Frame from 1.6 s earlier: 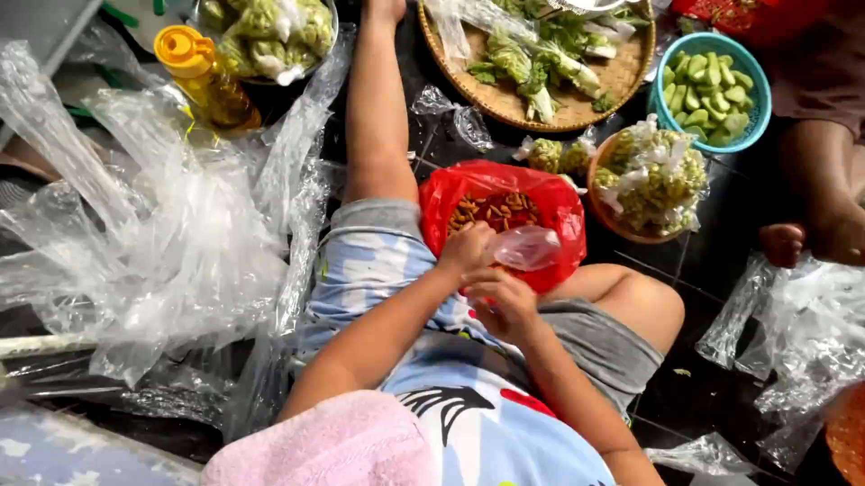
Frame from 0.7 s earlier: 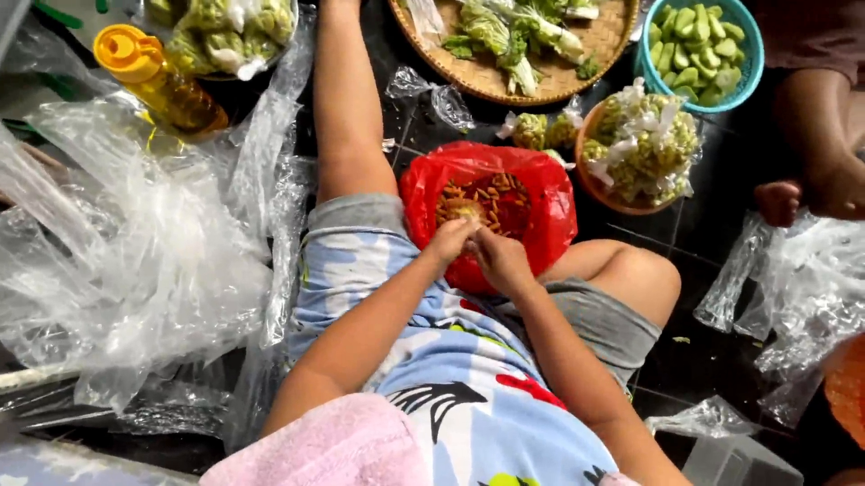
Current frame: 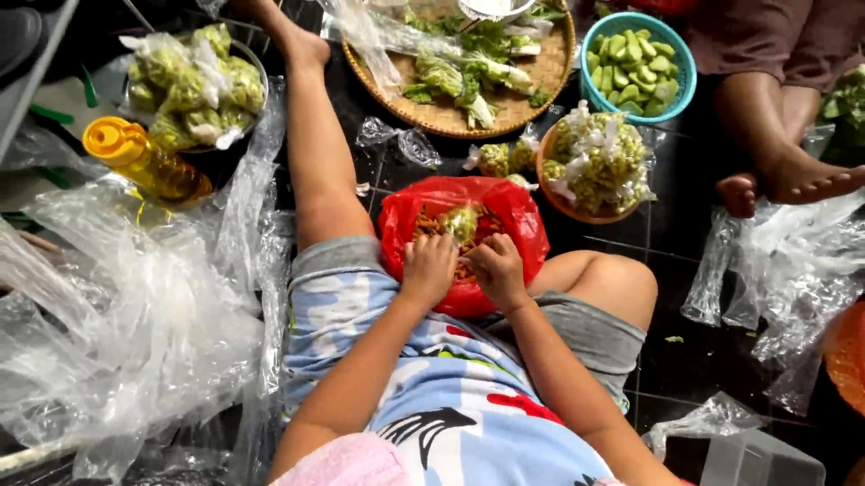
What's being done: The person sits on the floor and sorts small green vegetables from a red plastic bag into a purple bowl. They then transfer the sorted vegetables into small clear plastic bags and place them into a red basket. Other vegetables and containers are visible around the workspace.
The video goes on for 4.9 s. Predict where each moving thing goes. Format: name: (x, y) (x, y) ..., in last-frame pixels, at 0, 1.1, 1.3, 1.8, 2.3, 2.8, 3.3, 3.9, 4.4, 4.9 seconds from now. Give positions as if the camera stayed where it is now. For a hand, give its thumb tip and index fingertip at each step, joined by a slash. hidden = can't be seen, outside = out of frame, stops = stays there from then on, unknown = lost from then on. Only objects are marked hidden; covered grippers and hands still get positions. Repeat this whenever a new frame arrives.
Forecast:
small clear bag filled with green vegetables: (461, 224) (465, 267) (465, 269) (463, 271) (451, 270) (446, 269) (455, 261) (460, 265) (452, 266) (460, 269)
left hand: (458, 251)/(451, 250) (468, 277)/(470, 272) (468, 280)/(467, 275) (469, 279)/(468, 277) (452, 270)/(453, 262) (450, 261)/(458, 255) (446, 255)/(452, 246) (463, 260)/(459, 258) (456, 254)/(454, 258) (431, 228)/(430, 229)
right hand: (463, 255)/(467, 257) (468, 255)/(464, 250) (462, 254)/(464, 244) (464, 263)/(465, 252) (458, 254)/(457, 253) (450, 261)/(451, 250) (455, 254)/(466, 235) (461, 249)/(472, 242) (459, 252)/(452, 245) (472, 254)/(475, 259)

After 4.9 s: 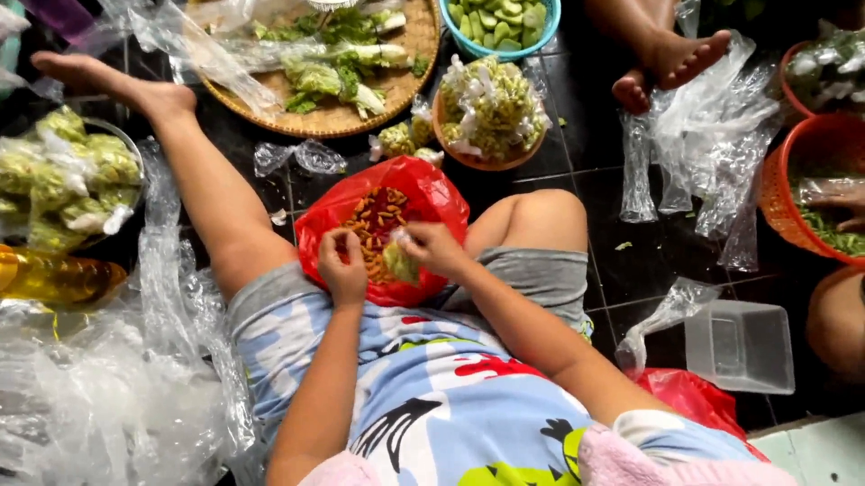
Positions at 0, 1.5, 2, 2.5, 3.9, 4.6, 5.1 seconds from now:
small clear bag filled with green vegetables: (400, 259) (372, 102) stops
small clear plastic bag: hidden (155, 235) (340, 235) (388, 261) (337, 228) (347, 237) (353, 239)
left hand: (349, 232)/(349, 234) (236, 252)/(229, 252) (348, 255)/(330, 244) (387, 329)/(347, 237) (393, 251)/(387, 250) (381, 256)/(375, 245) (395, 256)/(393, 252)
right hand: (399, 243)/(404, 245) (408, 219)/(402, 205) (401, 236)/(401, 231) (409, 228)/(406, 221) (396, 243)/(392, 231) (389, 246)/(380, 229) (388, 245)/(383, 232)

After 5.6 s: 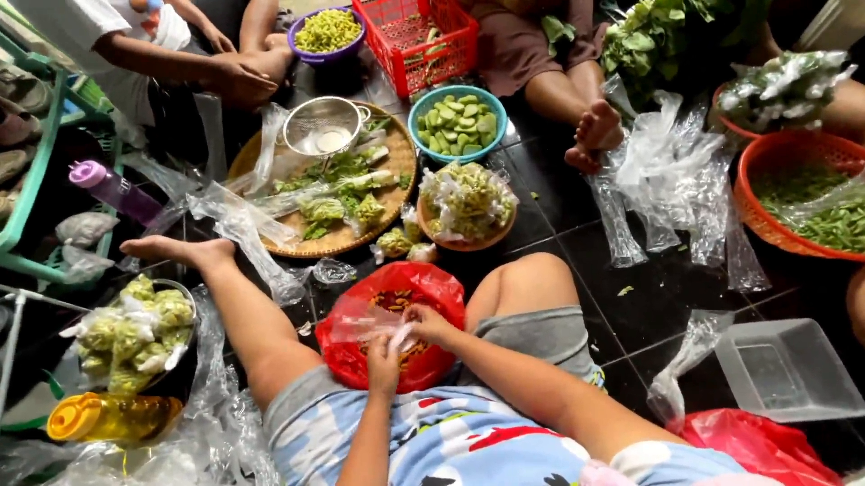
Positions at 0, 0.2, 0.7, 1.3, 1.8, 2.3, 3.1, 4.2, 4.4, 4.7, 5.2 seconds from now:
small clear plastic bag: (373, 329) (386, 329) (386, 328) (400, 338) (395, 337) (390, 338) (404, 330) (340, 322) (334, 324) (330, 333) (318, 332)
left hand: (397, 338)/(402, 334) (411, 341)/(409, 336) (391, 342)/(382, 334) (400, 337)/(393, 333) (395, 332)/(392, 333) (380, 335)/(377, 336) (400, 348)/(399, 336) (365, 323)/(357, 319) (355, 324)/(354, 326) (352, 330)/(352, 336) (343, 339)/(340, 341)
right hand: (401, 329)/(398, 318) (399, 315)/(401, 304) (403, 339)/(393, 329) (401, 327)/(398, 322) (397, 328)/(396, 321) (399, 330)/(394, 325) (408, 338)/(402, 329) (414, 297)/(431, 281) (415, 287)/(436, 273) (387, 311)/(392, 297) (373, 347)/(369, 338)

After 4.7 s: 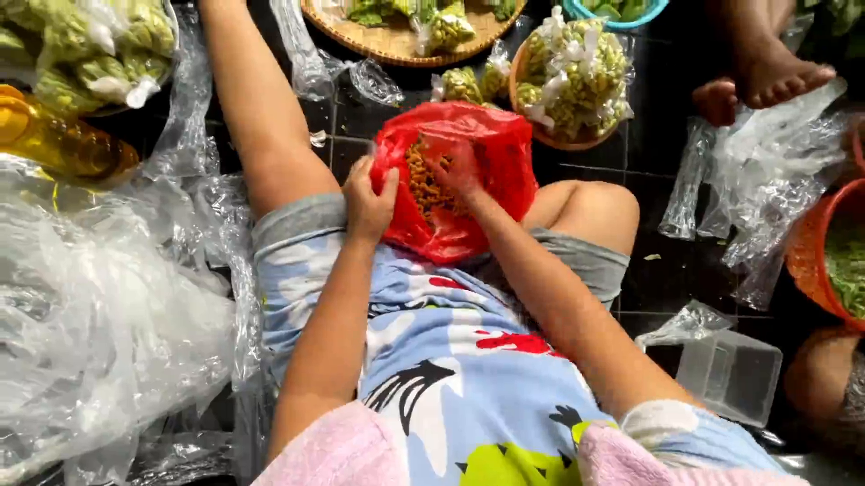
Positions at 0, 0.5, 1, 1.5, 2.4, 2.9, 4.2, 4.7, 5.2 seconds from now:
small clear plastic bag: (368, 158) (350, 149) (337, 152) (427, 178) (439, 191) (431, 188) hidden (430, 186) (433, 194)
red plastic bag of small vegetables: (451, 178) (438, 177) (440, 180) (420, 177) (440, 177) stops
left hand: (394, 167)/(390, 174) (376, 171)/(372, 171) (373, 172)/(348, 179) (430, 198)/(424, 192) (444, 225)/(447, 207) (432, 224)/(438, 188) outside (431, 230)/(436, 207) (438, 230)/(439, 217)
right hand: (420, 160)/(430, 146) (387, 190)/(387, 179) (406, 177)/(408, 152) (464, 157)/(450, 172) (455, 167)/(451, 168) (451, 193)/(447, 189) (435, 203)/(422, 178) (428, 190)/(426, 185) (427, 190)/(433, 182)

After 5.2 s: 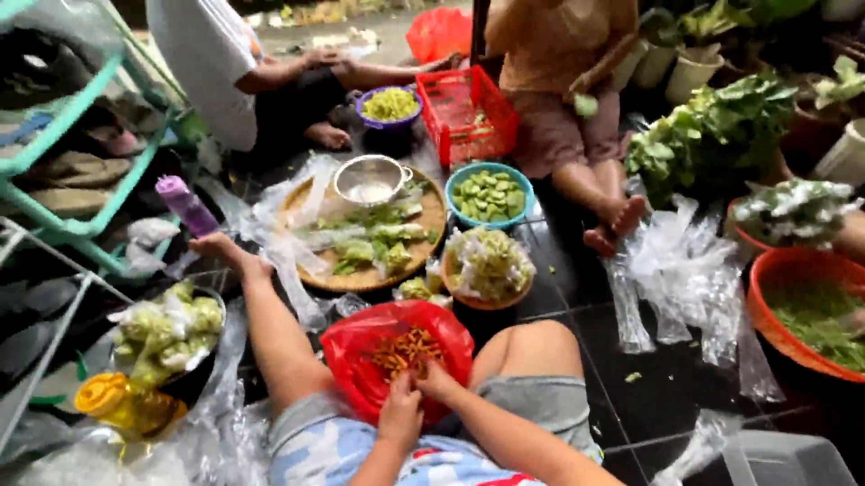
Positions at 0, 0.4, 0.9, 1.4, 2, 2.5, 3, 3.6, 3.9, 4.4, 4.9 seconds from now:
small clear plastic bag: (409, 375) (400, 375) (410, 383) (403, 378) (398, 382) (408, 416) (396, 399) (385, 380) (397, 380) (393, 361) (410, 377)
red plastic bag of small vegetables: (397, 359) (397, 359) (397, 359) (397, 359) (400, 357) (411, 384) (388, 357) (396, 376) (404, 384) (405, 370) (401, 375)
left hand: (421, 406)/(418, 393) (416, 406)/(403, 369) (430, 423)/(421, 386) (407, 404)/(411, 390) (408, 410)/(405, 401) (419, 453)/(417, 417) (407, 416)/(405, 409) (395, 390)/(385, 369) (401, 384)/(395, 356) (403, 375)/(393, 358) (425, 393)/(423, 389)
right hand: (408, 374)/(411, 366) (404, 382)/(401, 372) (411, 376)/(415, 356) (408, 375)/(405, 362) (401, 355)/(401, 358) (389, 392)/(395, 390) (388, 375)/(387, 374) (403, 415)/(406, 398) (406, 425)/(413, 403) (409, 409)/(418, 391) (429, 354)/(429, 356)

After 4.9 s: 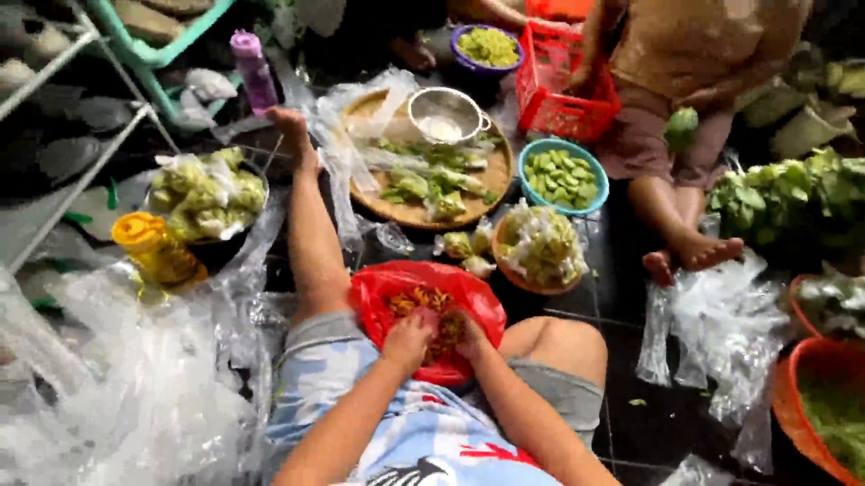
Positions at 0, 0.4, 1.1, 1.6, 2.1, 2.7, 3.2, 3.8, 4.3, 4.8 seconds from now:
small clear plastic bag: (423, 320) (437, 336) (429, 332) (420, 320) (423, 319) (434, 336) (432, 338) (427, 339) (421, 341) (427, 330)
pale green vegetable slice: hidden hidden hidden hidden (581, 322) (581, 322) hidden hidden (610, 386) (726, 364)
left hand: (432, 340)/(431, 335) (447, 350)/(450, 350) (434, 355)/(434, 348) (426, 359)/(421, 317) (429, 336)/(433, 321) (435, 351)/(435, 349) (431, 354)/(432, 347) (423, 357)/(423, 347) (417, 355)/(419, 343) (422, 340)/(424, 336)
right hand: (447, 305)/(445, 307) (459, 293)/(453, 298) (440, 305)/(440, 299) (430, 311)/(425, 298) (432, 306)/(432, 296) (440, 166)/(450, 137) (492, 406)/(492, 387) (506, 463)/(501, 451) (626, 390)/(616, 373) (730, 360)/(732, 355)

